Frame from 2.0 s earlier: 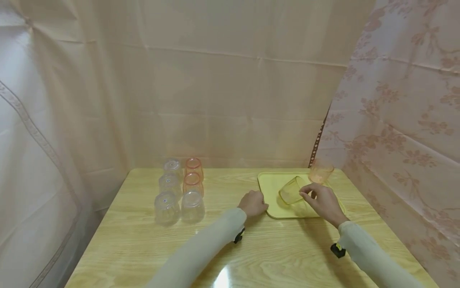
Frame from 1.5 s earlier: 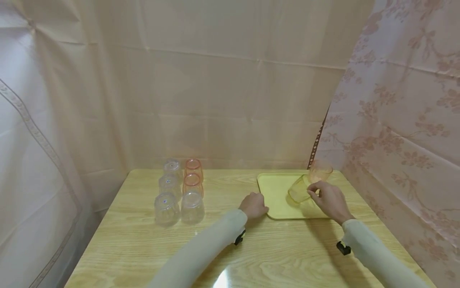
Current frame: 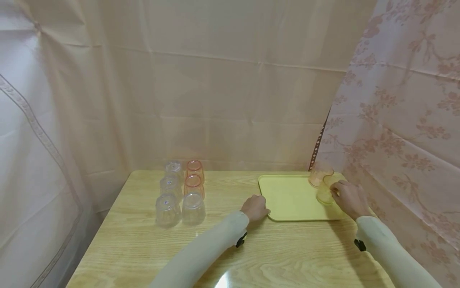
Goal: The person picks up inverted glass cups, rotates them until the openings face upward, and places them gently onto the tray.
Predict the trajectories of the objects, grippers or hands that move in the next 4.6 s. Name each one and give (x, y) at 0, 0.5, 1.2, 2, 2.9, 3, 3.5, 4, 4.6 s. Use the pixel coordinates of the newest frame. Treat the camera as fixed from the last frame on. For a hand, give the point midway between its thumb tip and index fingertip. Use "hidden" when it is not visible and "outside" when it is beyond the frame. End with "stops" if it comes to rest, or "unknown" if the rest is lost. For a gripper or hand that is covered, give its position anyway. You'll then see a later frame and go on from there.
left hand: (266, 212) (267, 213) (267, 213) (268, 214) (268, 213) (268, 213) (267, 213) (264, 213) (252, 206)
right hand: (331, 191) (333, 191) (330, 190) (309, 198) (283, 217) (281, 218) (278, 220) stops

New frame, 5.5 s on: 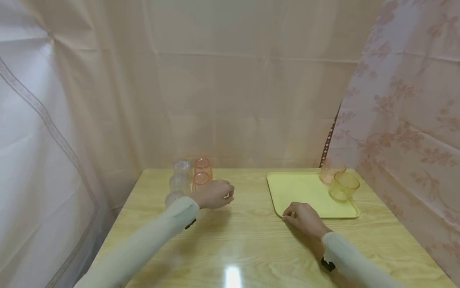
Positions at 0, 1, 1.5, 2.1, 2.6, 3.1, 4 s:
clear glass cup: (201, 205) (201, 205) (203, 206) (203, 206) (203, 206) (209, 208) (220, 206)
left hand: (232, 199) (209, 198) (206, 199) (206, 200) (206, 201) (209, 201) (220, 201)

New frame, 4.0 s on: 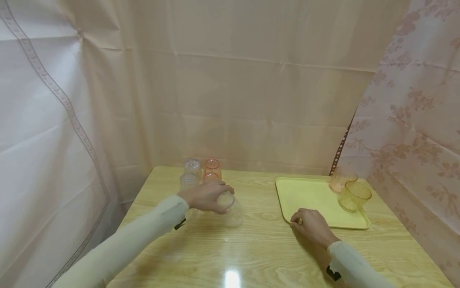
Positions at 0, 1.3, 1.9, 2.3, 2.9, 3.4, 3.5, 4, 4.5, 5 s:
clear glass cup: (230, 208) (250, 212) (260, 206) (266, 203) (271, 203) (274, 203) (275, 203) (278, 201) (286, 201) (292, 200)
left hand: (231, 202) (251, 205) (258, 199) (264, 197) (267, 197) (270, 199) (271, 199) (271, 197) (272, 202) (274, 210)
right hand: (291, 224) (291, 224) (292, 223) (290, 222) (286, 217) (289, 208) (289, 208) (293, 205) (300, 202) (305, 201)

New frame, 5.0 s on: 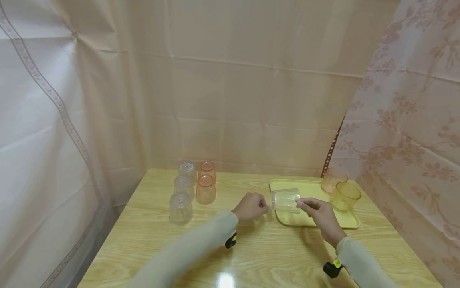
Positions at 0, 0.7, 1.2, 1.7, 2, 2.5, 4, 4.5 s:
clear glass cup: (285, 201) (290, 200) (296, 200) (300, 201) (307, 203) (319, 208) (341, 212) (337, 212)
left hand: (268, 210) (272, 216) (275, 216) stops
right hand: (298, 201) (302, 203) (307, 204) (312, 206) (317, 207) (329, 210) (343, 216) (339, 214)

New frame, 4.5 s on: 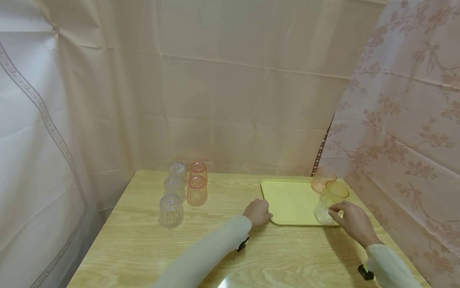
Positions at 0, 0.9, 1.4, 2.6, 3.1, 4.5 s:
left hand: (269, 217) (269, 216) (269, 217) (269, 218) (269, 217) (251, 218)
right hand: (329, 212) (323, 207) (311, 209) (285, 225) (281, 225) (278, 224)

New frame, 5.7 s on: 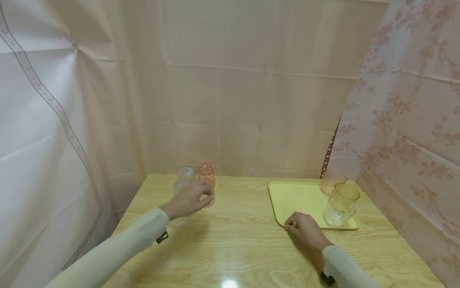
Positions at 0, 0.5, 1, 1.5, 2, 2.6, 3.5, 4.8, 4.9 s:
clear glass cup with blue sticker: (180, 212) (180, 212) (180, 212) (180, 212) (181, 212) (182, 214) (184, 213) (200, 211) (202, 211)
left hand: (213, 198) (193, 194) (183, 194) (184, 199) (186, 202) (186, 204) (186, 205) (200, 205) (201, 204)

